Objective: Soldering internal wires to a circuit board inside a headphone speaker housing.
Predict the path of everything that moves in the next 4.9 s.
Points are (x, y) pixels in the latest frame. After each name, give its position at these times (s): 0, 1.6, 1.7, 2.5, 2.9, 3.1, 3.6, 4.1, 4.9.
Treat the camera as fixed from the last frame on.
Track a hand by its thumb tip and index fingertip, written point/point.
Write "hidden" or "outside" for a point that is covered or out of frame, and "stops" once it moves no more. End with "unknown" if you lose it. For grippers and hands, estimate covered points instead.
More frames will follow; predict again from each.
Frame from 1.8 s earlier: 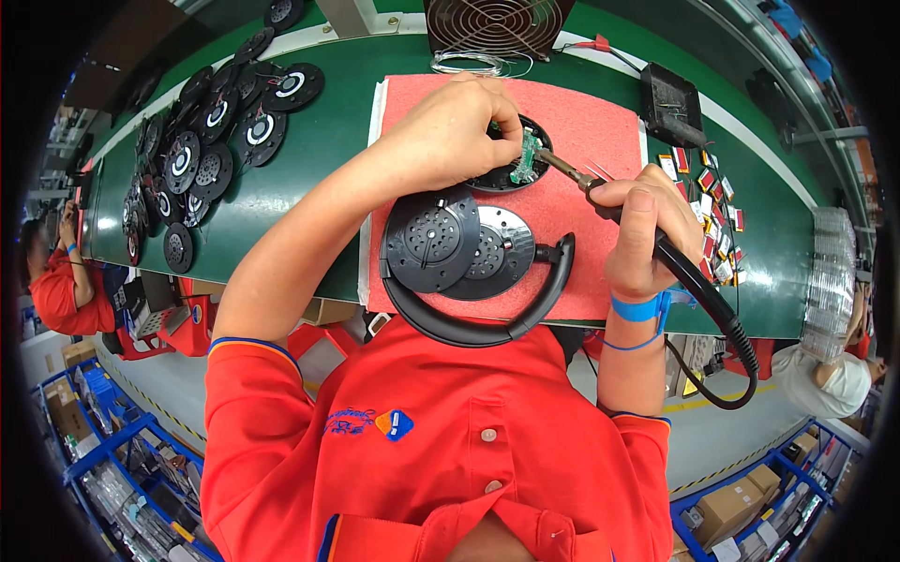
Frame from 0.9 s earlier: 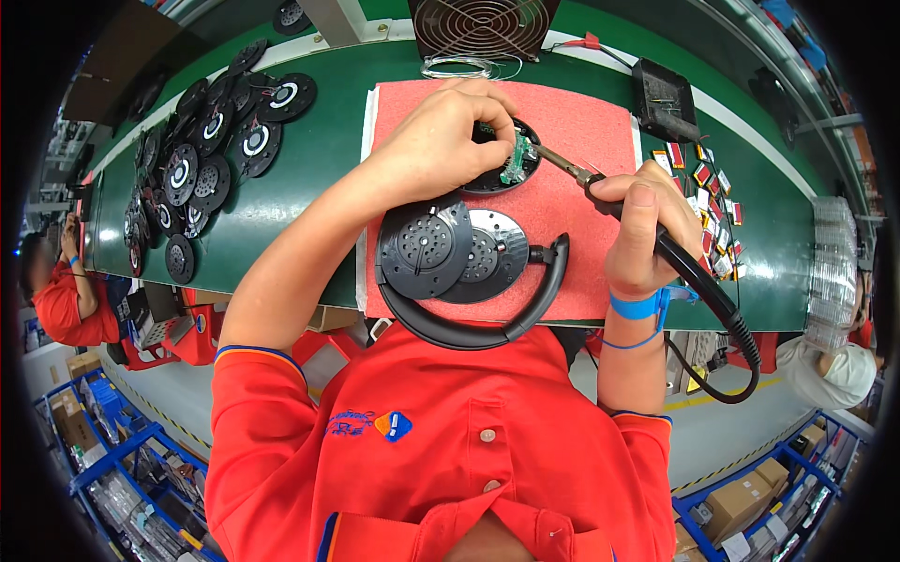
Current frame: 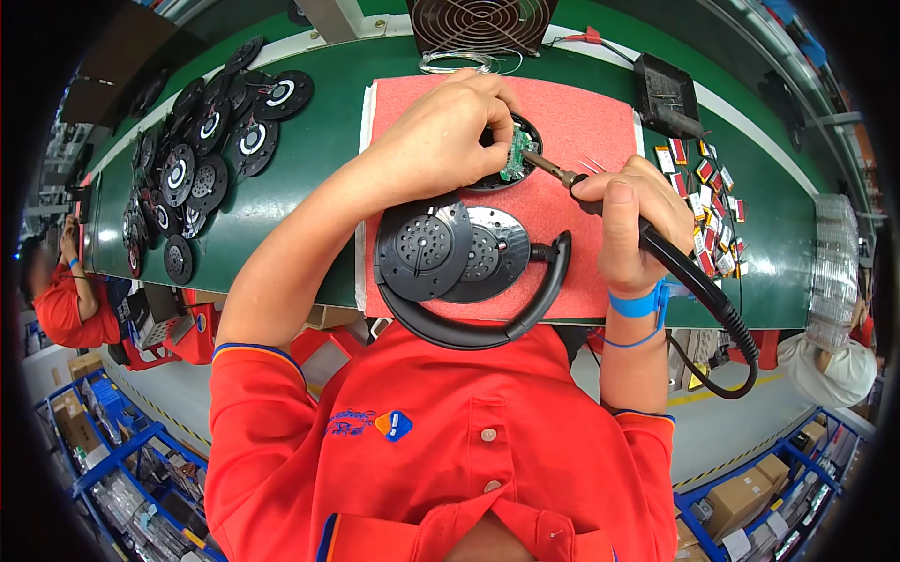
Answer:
soldering iron: (626, 218) (626, 210) (626, 210) (576, 166) (585, 161) (612, 161) (616, 218) (612, 217) (654, 231)
right hand: (612, 182)/(591, 186) (612, 179)/(590, 178) (614, 178)/(591, 177) (539, 171)/(543, 150) (540, 161)/(548, 141) (570, 179)/(586, 136) (614, 190)/(586, 201) (601, 185)/(579, 197) (659, 271)/(631, 195)

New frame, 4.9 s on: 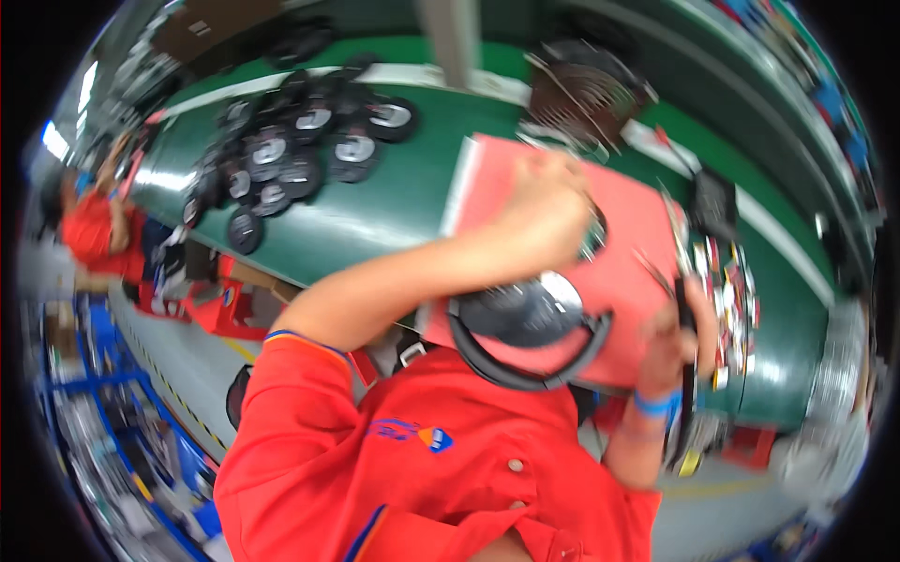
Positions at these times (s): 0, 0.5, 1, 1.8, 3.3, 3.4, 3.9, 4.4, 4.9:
soldering iron: (685, 316) (622, 367) (805, 270) (784, 268) (659, 253) (662, 252) (662, 250) (659, 262) (675, 267)
black headphones with open ear cup: (534, 306) (548, 295) (772, 172) (781, 186) stops
black headphones with open ear cup: (300, 42) (300, 42) (319, 42) (260, 55) (562, 286) (562, 286) (563, 283) (560, 284) (562, 297)
round black speaker plate: (499, 299) (523, 283) hidden hidden hidden hidden hidden hidden hidden
round black speaker plate: hidden hidden (364, 69) (364, 69) hidden hidden (363, 64) (393, 124) (505, 283)
left hand: (567, 228)/(571, 221) (397, 61)/(392, 59) (289, 77)/(292, 67) (215, 61)/(218, 69) (383, 89)/(389, 83) (385, 94)/(393, 87) (395, 81)/(391, 81) (448, 70)/(450, 82) (614, 259)/(617, 252)
right hand: (683, 348)/(672, 285) (592, 383)/(615, 380) (772, 263)/(795, 248) (764, 268)/(771, 245) (628, 251)/(633, 239) (631, 248)/(635, 239) (633, 246)/(638, 240) (632, 251)/(636, 246) (626, 268)/(649, 246)

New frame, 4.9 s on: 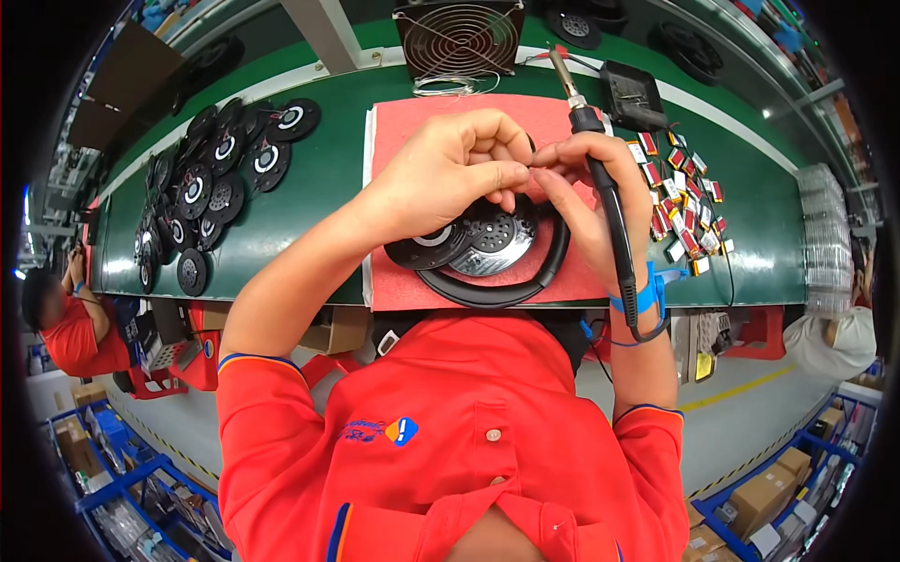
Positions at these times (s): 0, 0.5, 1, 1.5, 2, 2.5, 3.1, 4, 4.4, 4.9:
soldering iron: (596, 157) (597, 123) (587, 127) (580, 134) (616, 158) (602, 191) stops
round black speaker plate: (429, 232) (442, 216) (433, 223) (432, 228) stops
left hand: (527, 169)/(530, 163) (523, 137)/(524, 137) (515, 137)/(518, 137) (510, 144)/(509, 136) (494, 154)/(496, 149) stops
right hand: (546, 176)/(559, 145) (542, 137)/(558, 107) (538, 145)/(554, 110) (538, 148)/(548, 119) (627, 151)/(597, 138) (599, 165)/(581, 182) (586, 163)/(571, 180) (601, 163)/(581, 183) unknown

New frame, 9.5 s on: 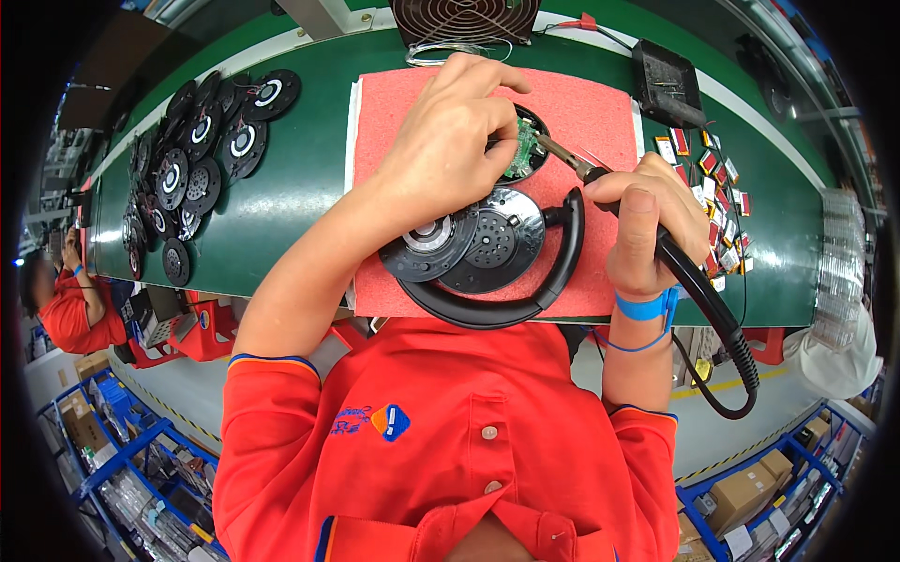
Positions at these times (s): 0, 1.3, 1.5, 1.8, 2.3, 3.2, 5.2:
soldering iron: (634, 215) (649, 211) (653, 206) (651, 199) (655, 196) (657, 194) (613, 171)
round black speaker plate: (427, 232) (427, 230) (423, 232) (422, 233) (422, 230) (438, 233) (452, 230)
metal tweezers: (595, 162) (595, 162) (595, 162) (595, 162) (595, 162) (616, 176) (557, 148)
right hand: (614, 179)/(601, 191) (655, 178)/(619, 181) (659, 178)/(624, 176) (657, 175)/(627, 171) (645, 162)/(628, 165) (641, 191)/(645, 178) (604, 183)/(585, 163)

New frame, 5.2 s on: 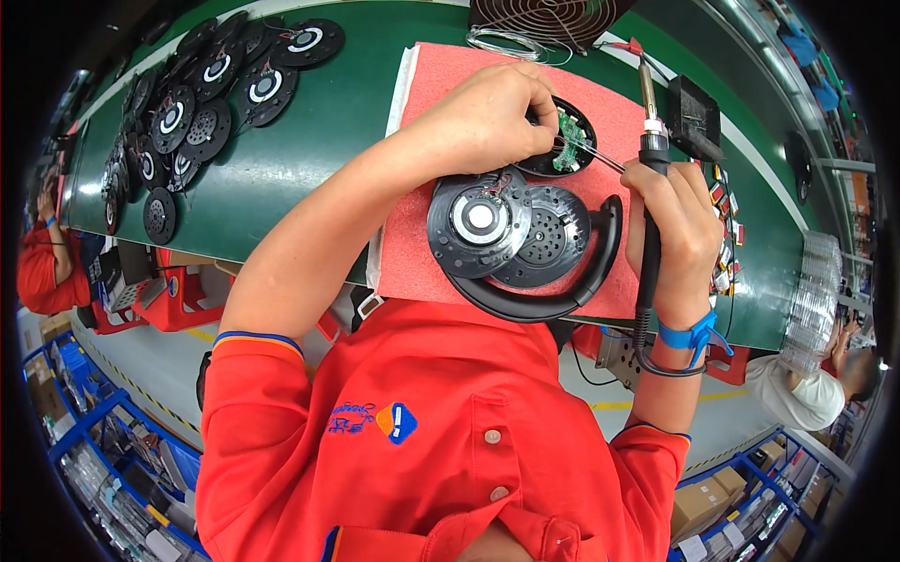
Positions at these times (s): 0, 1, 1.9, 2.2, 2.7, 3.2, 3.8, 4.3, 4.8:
soldering iron: (652, 190) (649, 191) (647, 203) (647, 200) (648, 199) (644, 198) (640, 200) (674, 206) (653, 164)
round black speaker plate: (480, 219) (479, 217) (475, 217) (475, 217) (475, 217) (473, 216) (470, 216) (464, 213) (456, 220)
metal tweezers: (605, 159) (601, 160) (601, 165) (602, 165) (602, 164) (599, 163) (597, 159) (638, 166) (654, 176)
right hand: (639, 199)/(632, 178) (635, 200)/(625, 179) (630, 206)/(625, 187) (631, 205)/(625, 186) (632, 205)/(627, 186) (630, 206)/(624, 186) (629, 204)/(624, 189) (661, 191)/(664, 185) (621, 159)/(632, 142)

